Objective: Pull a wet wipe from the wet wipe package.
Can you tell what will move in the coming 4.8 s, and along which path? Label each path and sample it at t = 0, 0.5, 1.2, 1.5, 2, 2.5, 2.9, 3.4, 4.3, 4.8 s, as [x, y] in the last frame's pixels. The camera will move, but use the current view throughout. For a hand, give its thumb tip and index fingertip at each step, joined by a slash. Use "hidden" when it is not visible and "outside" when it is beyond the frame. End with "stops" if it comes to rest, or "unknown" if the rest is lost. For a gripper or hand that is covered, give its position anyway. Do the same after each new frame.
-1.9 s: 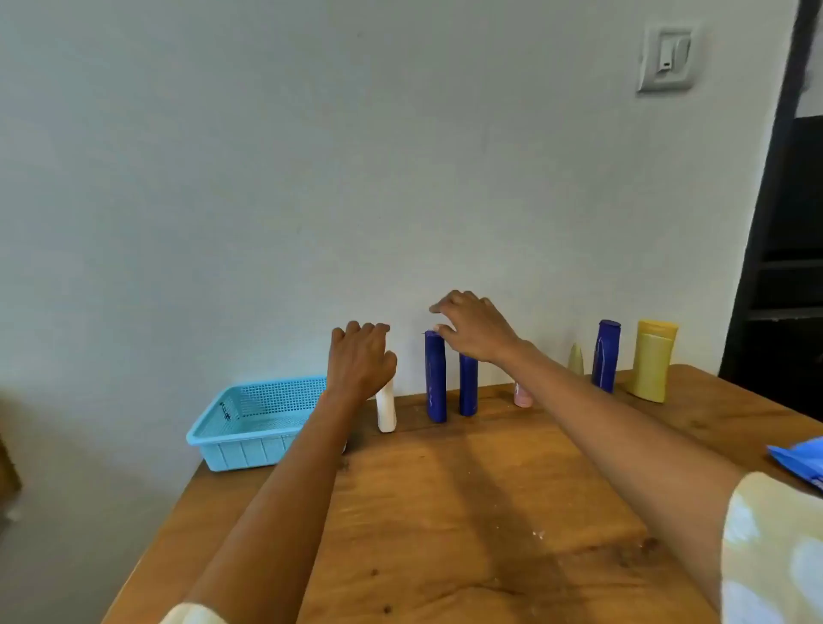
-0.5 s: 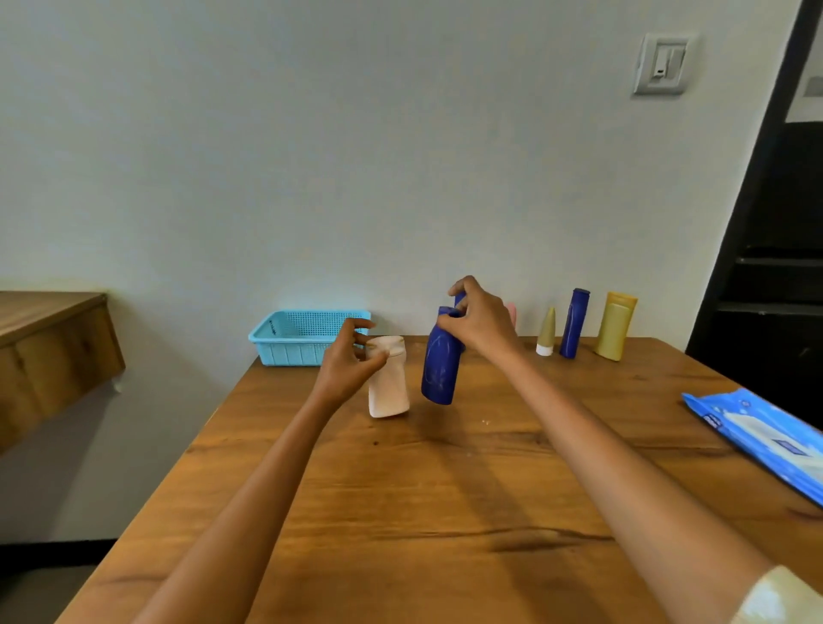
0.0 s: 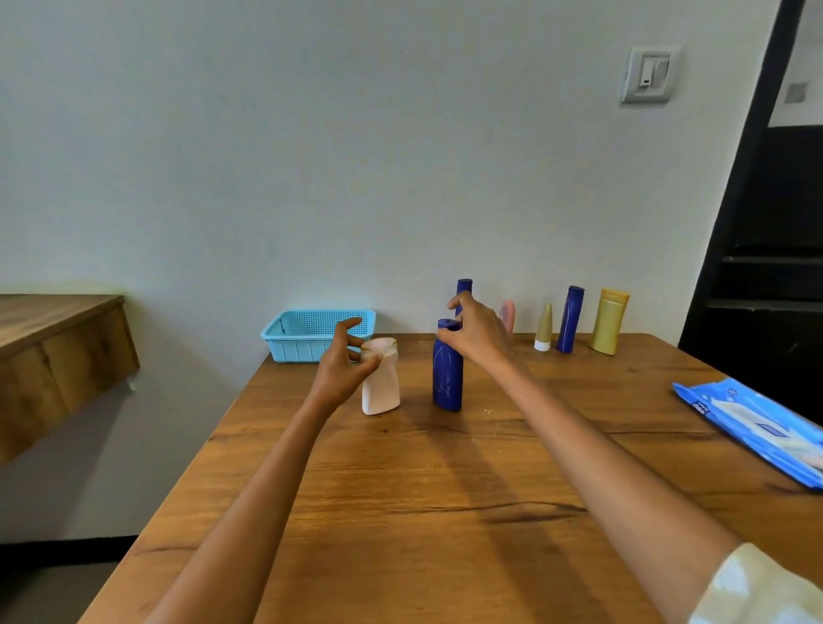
blue wet wipe package: [759, 428] [759, 428] [741, 436] [672, 429] [673, 432] [679, 435] [661, 426] [663, 429] [684, 435] [698, 437]
white wet wipe: hidden hidden hidden hidden hidden hidden hidden hidden [695, 420] [743, 389]
left hand: [379, 353]/[359, 320] [411, 336]/[403, 311] [746, 425]/[734, 395] [695, 410]/[683, 390] [697, 419]/[649, 376] [718, 436]/[653, 369] [696, 422]/[649, 361] [675, 425]/[630, 365] [683, 428]/[632, 361] [717, 433]/[664, 360]
right hand: [441, 326]/[453, 302] [482, 311]/[489, 315] [751, 415]/[776, 417] [691, 413]/[704, 403] [688, 417]/[708, 422] [684, 403]/[696, 400] [708, 412]/[695, 415] [680, 417]/[684, 419] [680, 401]/[698, 418] [751, 375]/[750, 384]

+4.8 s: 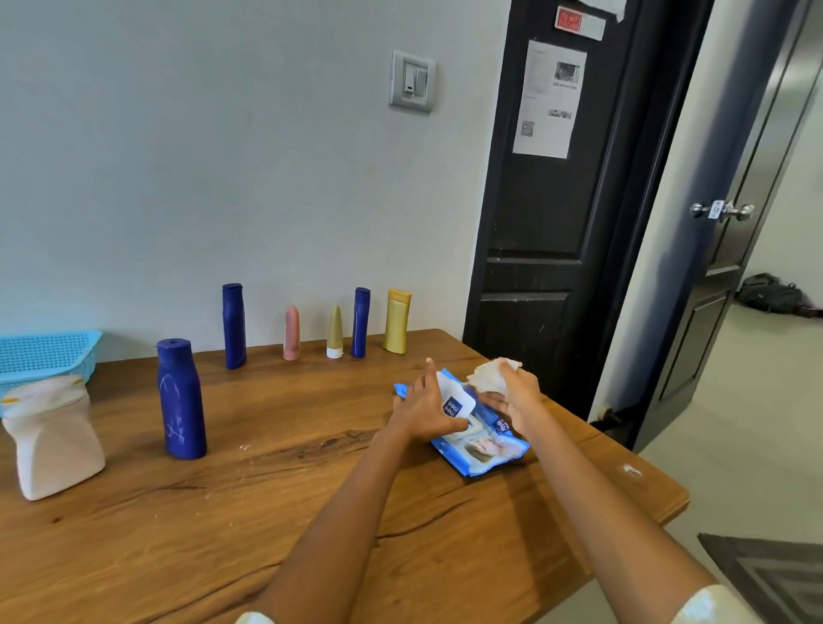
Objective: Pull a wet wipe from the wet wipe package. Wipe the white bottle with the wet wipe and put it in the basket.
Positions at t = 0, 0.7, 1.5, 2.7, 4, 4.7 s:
white bottle: [54, 437] [54, 437] [54, 437] [73, 378] [22, 344] [2, 309]
blue wet wipe package: [465, 425] [475, 415] [468, 399] stops
white wet wipe: [491, 376] [466, 340] [299, 366] [101, 295] [21, 316] outside
left hand: [469, 423]/[431, 358] [486, 417]/[479, 398] [231, 372]/[255, 383] [35, 333]/[31, 335] outside/[20, 293] outside/[11, 273]
right hand: [495, 363]/[497, 370] [467, 331]/[469, 336] [278, 352]/[281, 342] [88, 293]/[89, 290] [25, 333]/[38, 295] outside

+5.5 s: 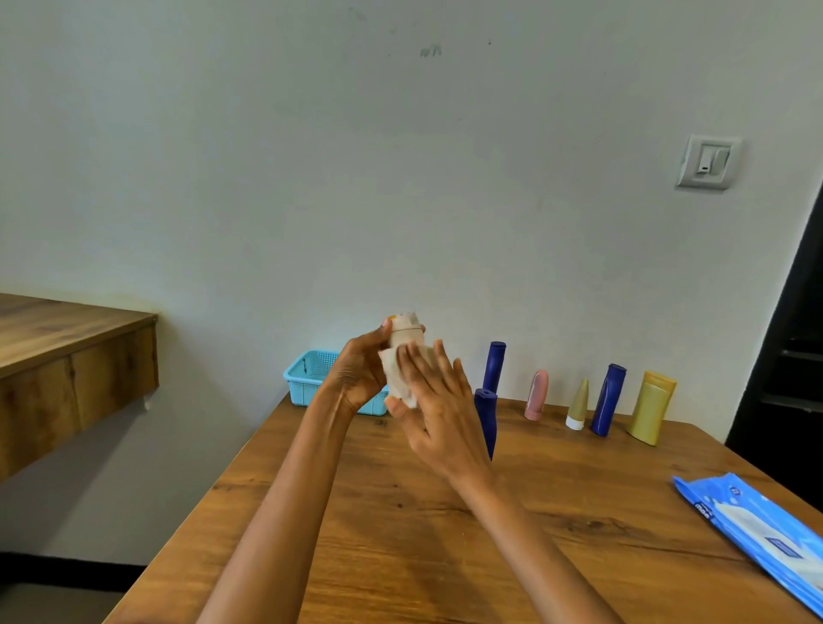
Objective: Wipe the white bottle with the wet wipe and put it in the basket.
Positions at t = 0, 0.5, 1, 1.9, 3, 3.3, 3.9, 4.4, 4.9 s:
white bottle: [406, 350] [397, 364] [402, 364] [394, 363] [385, 373] [384, 362] [380, 360] [395, 362] [391, 356]
white wet wipe: [399, 373] [425, 385] [413, 373] [410, 374] [404, 395] [378, 383] [382, 380] [403, 356] [421, 386]
left hand: [397, 324]/[415, 326] [392, 327]/[409, 327] [394, 330]/[405, 331] [385, 326]/[394, 335] [385, 335]/[381, 350] [386, 330]/[388, 343] [373, 331]/[393, 327] [387, 327]/[404, 320] [374, 323]/[378, 310]
right hand: [391, 393]/[406, 342] [397, 412]/[416, 360] [399, 397]/[422, 351] [400, 387]/[414, 353] [404, 404]/[403, 371] [380, 399]/[375, 372] [390, 391]/[388, 355] [406, 373]/[409, 334] [429, 393]/[419, 382]

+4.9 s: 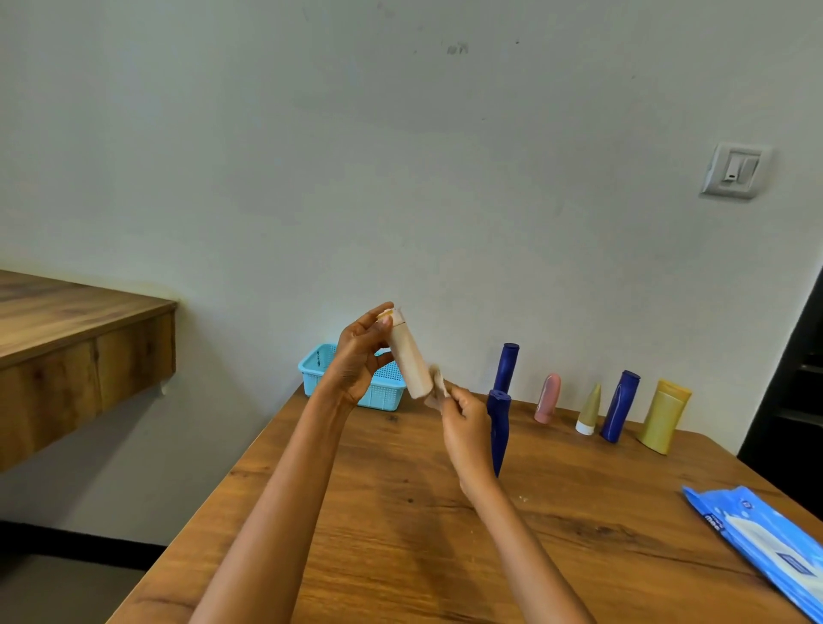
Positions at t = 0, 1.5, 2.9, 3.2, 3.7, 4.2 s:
white wet wipe: [436, 385] [431, 337] [412, 351] [422, 382] [413, 386] [412, 384]
left hand: [392, 320]/[396, 307] [394, 330]/[411, 319] [404, 324]/[414, 330] [393, 315]/[404, 320] [399, 321]/[406, 327] [389, 316]/[395, 324]
right hand: [444, 392]/[434, 380] [426, 343]/[428, 321] [406, 371]/[422, 326] [408, 412]/[427, 358] [399, 421]/[417, 366] [398, 414]/[412, 362]

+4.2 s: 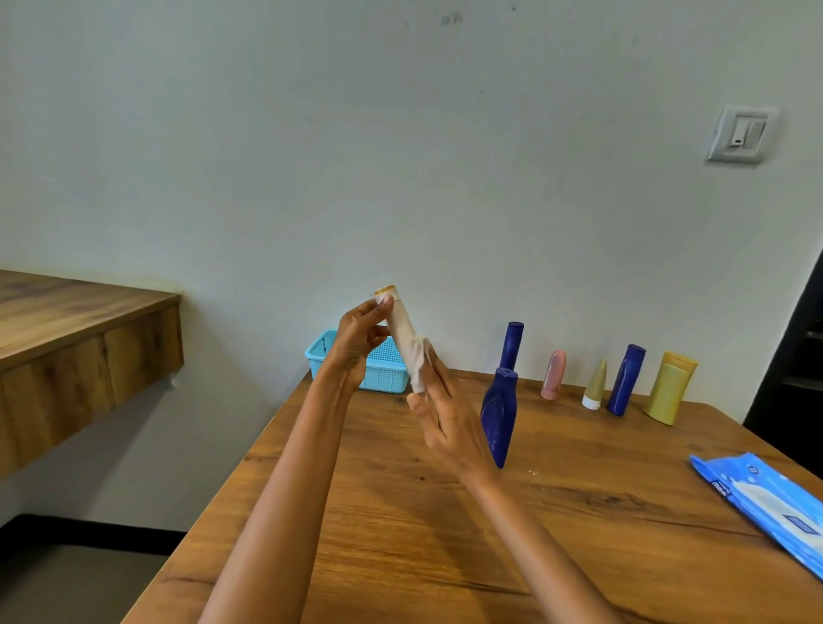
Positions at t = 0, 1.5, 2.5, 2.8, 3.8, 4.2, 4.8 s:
white bottle: [403, 331] [415, 332] [425, 351] [428, 349] [401, 334] [417, 339] [417, 352]
white wet wipe: [419, 364] [429, 322] [442, 306] [442, 307] [431, 358] [431, 315] [436, 329]
left hand: [393, 298]/[399, 306] [423, 306]/[411, 295] [433, 319]/[430, 317] [434, 320]/[425, 306] [402, 297]/[391, 305] [422, 302]/[411, 306] [428, 318]/[403, 315]
right hand: [407, 394]/[419, 343] [424, 335]/[412, 328] [436, 323]/[425, 312] [439, 317]/[425, 310] [425, 377]/[422, 373] [418, 326]/[422, 336] [421, 333]/[420, 346]

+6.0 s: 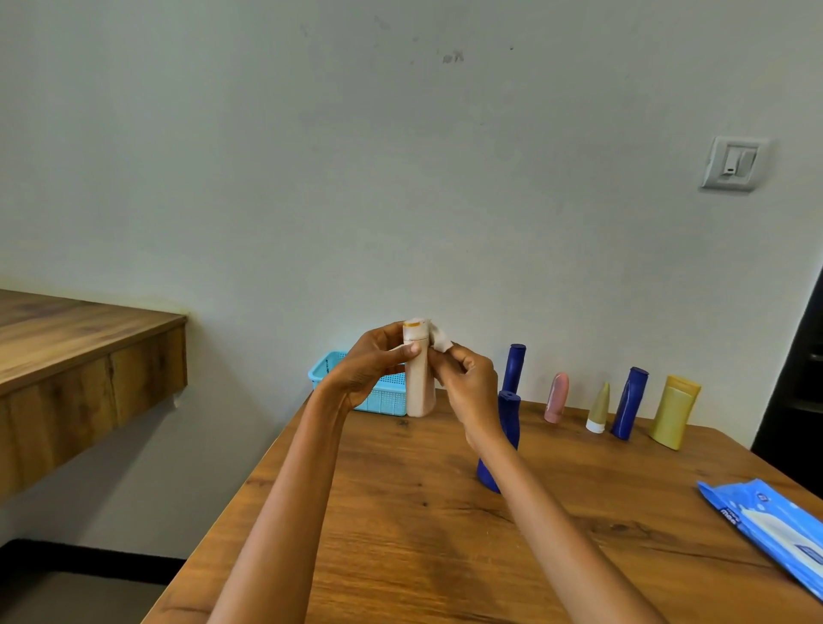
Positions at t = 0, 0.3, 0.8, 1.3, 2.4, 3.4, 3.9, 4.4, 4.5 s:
white bottle: [418, 368] [412, 367] [403, 352] [402, 363] [408, 404] [351, 344] [344, 360] [352, 361] [352, 360]
white wet wipe: [440, 338] [426, 370] [417, 366] [417, 378] [425, 446] [388, 333] [383, 343] stops
left hand: [422, 345]/[429, 326] [418, 342]/[411, 319] [403, 328]/[396, 308] [407, 328]/[399, 325] [432, 411]/[401, 362] [367, 328]/[341, 308] [359, 350]/[337, 332] [340, 351]/[339, 329] [346, 352]/[347, 325]
right hand: [433, 349]/[426, 349] [421, 392]/[419, 365] [415, 397]/[416, 357] [411, 405]/[412, 372] [415, 443]/[417, 438] [395, 339]/[388, 333] [381, 348]/[384, 338] stops

